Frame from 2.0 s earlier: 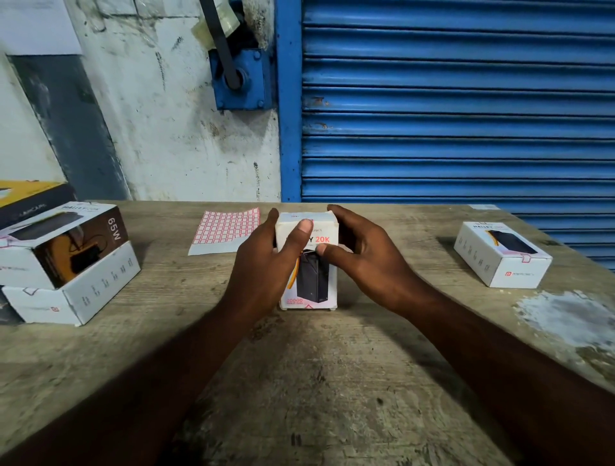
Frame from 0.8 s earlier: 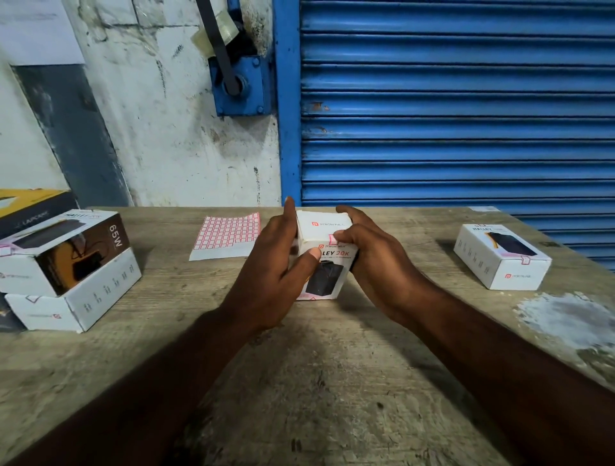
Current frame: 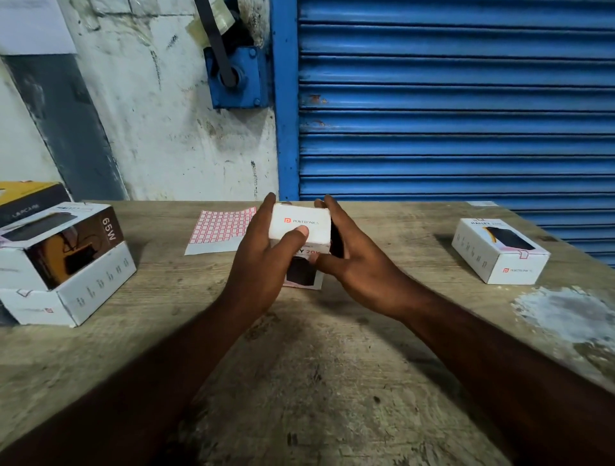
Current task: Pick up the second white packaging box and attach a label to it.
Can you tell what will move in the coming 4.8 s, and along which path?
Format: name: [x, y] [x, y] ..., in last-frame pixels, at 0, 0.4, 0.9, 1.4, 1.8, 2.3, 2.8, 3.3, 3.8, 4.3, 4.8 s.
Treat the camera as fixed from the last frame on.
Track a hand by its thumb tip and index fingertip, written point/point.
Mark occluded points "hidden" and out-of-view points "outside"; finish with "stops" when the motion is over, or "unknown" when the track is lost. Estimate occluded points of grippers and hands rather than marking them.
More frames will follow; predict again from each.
white Halley 20K power bank box: [301, 244] [299, 244] [319, 242] [295, 225] [286, 226] [295, 238] [296, 241] stops
small red-bordered sticker label: hidden hidden [326, 287] [307, 259] [299, 246] [302, 251] [301, 249] stops
left hand: [295, 226]/[272, 191] [288, 221]/[274, 190] [315, 236]/[313, 211] [293, 223]/[295, 219] [282, 215]/[290, 223] [289, 219]/[294, 233] [291, 221]/[297, 237] [293, 225]/[299, 238] [293, 227]/[303, 241] [293, 226]/[301, 242] [291, 226]/[297, 240]
right hand: [311, 258]/[322, 196] [313, 254]/[318, 199] [336, 213]/[328, 206] [320, 236]/[315, 219] [298, 258]/[300, 224] [301, 256]/[299, 238] [302, 251]/[300, 235] [308, 250]/[304, 238] [312, 243]/[311, 240] [310, 250]/[308, 244] [308, 247]/[309, 243]

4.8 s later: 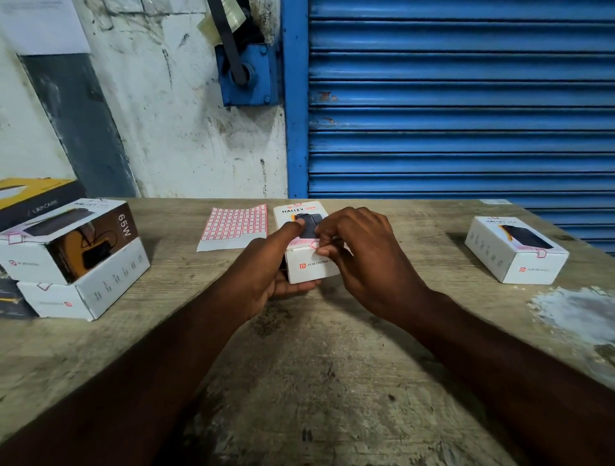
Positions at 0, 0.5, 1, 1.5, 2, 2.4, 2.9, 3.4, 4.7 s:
white Halley 20K power bank box: [306, 241] [305, 240] [304, 239] [298, 228] [298, 224] [301, 223] [299, 223] [296, 221] [301, 227]
small red-bordered sticker label: [316, 243] [315, 243] [317, 238] [320, 236] [318, 236] [323, 223] [323, 227] [326, 222] [317, 241]
left hand: [304, 223]/[309, 238] [303, 222]/[307, 235] [302, 222]/[306, 235] [299, 217]/[304, 222] [301, 217]/[306, 218] [300, 216]/[306, 218] [301, 216]/[304, 217] [299, 215]/[300, 215] [297, 213]/[291, 222]
right hand: [321, 244]/[322, 240] [322, 245]/[322, 241] [328, 234]/[326, 236] [328, 239]/[320, 229] [324, 241]/[322, 227] [329, 232]/[331, 217] [329, 228]/[325, 216] [329, 226]/[327, 224] [321, 237]/[319, 237]

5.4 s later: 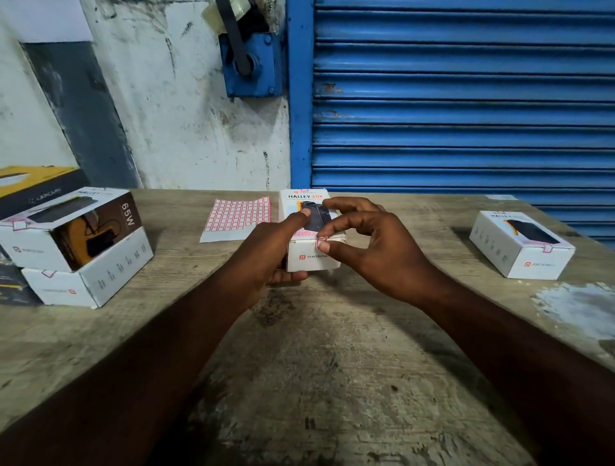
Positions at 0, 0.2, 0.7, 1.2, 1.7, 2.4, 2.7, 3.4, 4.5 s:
right hand: [317, 245]/[317, 234] [318, 245]/[317, 234] [317, 245]/[318, 236] [318, 244]/[320, 234] [321, 257]/[322, 234] [319, 255]/[318, 239] [314, 260]/[317, 244] [316, 250]/[316, 242] [321, 247]/[321, 237]

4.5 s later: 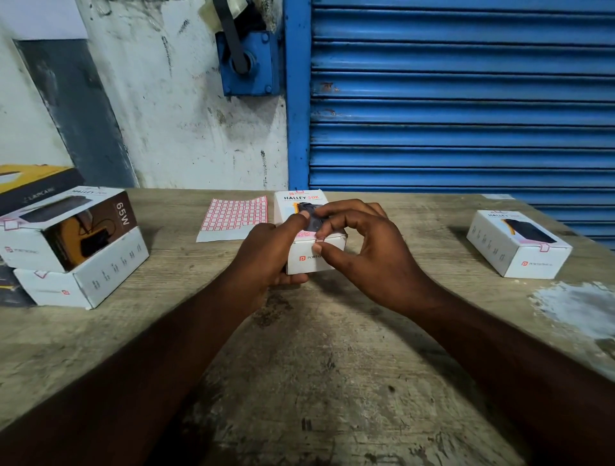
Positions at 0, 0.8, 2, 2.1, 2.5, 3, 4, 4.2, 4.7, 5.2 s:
white Halley 20K power bank box: [308, 232] [310, 234] [311, 233] [309, 233] [320, 223] [319, 219] [325, 218] [321, 217] [324, 214] [324, 207]
small red-bordered sticker label: [318, 242] [318, 240] [320, 234] [317, 234] [325, 220] [325, 217] [331, 217] [326, 217] [330, 217] [331, 216]
left hand: [303, 210]/[301, 223] [303, 209]/[304, 224] [303, 210]/[311, 225] [301, 209]/[310, 225] [302, 198]/[317, 217] [329, 219]/[303, 188] [317, 222]/[296, 182] [319, 216]/[299, 190] [316, 232]/[295, 183] [309, 202]/[318, 188]
right hand: [318, 246]/[318, 236] [318, 248]/[317, 231] [319, 230]/[317, 219] [321, 228]/[316, 213] [327, 229]/[326, 202] [332, 232]/[326, 199] [335, 218]/[333, 197] [340, 227]/[331, 197] [333, 219]/[331, 195] [332, 221]/[332, 192]

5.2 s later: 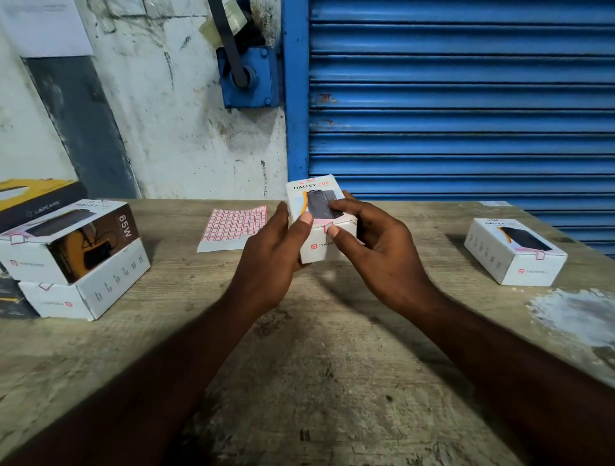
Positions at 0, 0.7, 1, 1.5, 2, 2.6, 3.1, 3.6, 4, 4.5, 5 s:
white Halley 20K power bank box: [321, 218] [319, 226] [317, 225] [323, 221] [322, 217] [324, 205] [323, 204] [326, 199] [325, 196] [330, 195] [317, 201]
left hand: [307, 213]/[315, 199] [312, 225]/[318, 229] [310, 222]/[314, 224] [320, 226]/[293, 178] [321, 230]/[320, 199] [329, 241]/[322, 195] [326, 238]/[320, 195] [332, 247]/[329, 200] [326, 236]/[320, 188] [329, 242]/[318, 187] [321, 234]/[306, 188]
right hand: [329, 231]/[329, 204] [332, 235]/[329, 215] [329, 233]/[325, 212] [336, 228]/[331, 211] [333, 228]/[332, 205] [343, 220]/[341, 213] [331, 230]/[337, 206] [339, 235]/[354, 203] [334, 225]/[340, 193] [345, 221]/[347, 203] [336, 226]/[337, 205]

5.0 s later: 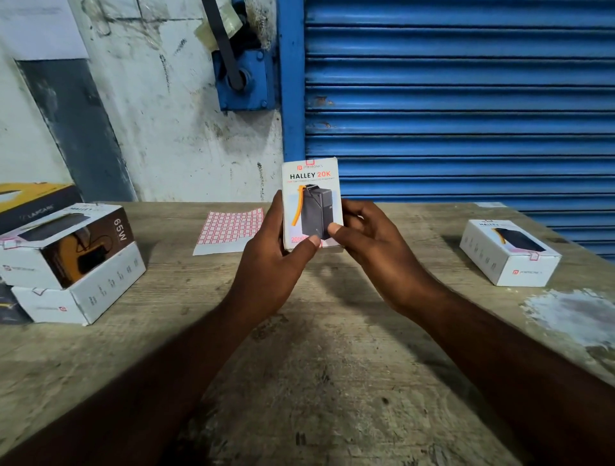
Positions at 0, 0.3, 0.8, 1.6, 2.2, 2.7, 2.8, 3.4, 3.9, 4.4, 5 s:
white Halley 20K power bank box: [312, 204] [318, 205] [326, 209] [322, 211] [317, 214] [317, 214] [318, 214] [322, 219] [333, 228] [322, 227] [349, 248]
small red-bordered sticker label: hidden hidden [331, 249] hidden hidden [319, 252] [320, 252] [329, 251] [339, 259] [323, 263] [353, 256]
left hand: [317, 237]/[301, 190] [301, 229]/[292, 186] [315, 241]/[299, 193] [305, 235]/[292, 196] [317, 243]/[300, 196] [313, 234]/[295, 198] [316, 237]/[298, 197] [318, 244]/[306, 202] [341, 256]/[311, 210] [318, 256]/[305, 216] [342, 275]/[326, 235]
right hand: [332, 229]/[333, 207] [323, 245]/[337, 212] [339, 218]/[343, 216] [324, 246]/[340, 221] [336, 225]/[333, 221] [323, 240]/[333, 221] [332, 230]/[333, 220] [339, 231]/[332, 216] [348, 227]/[347, 222] [341, 241]/[346, 228] [367, 230]/[365, 242]

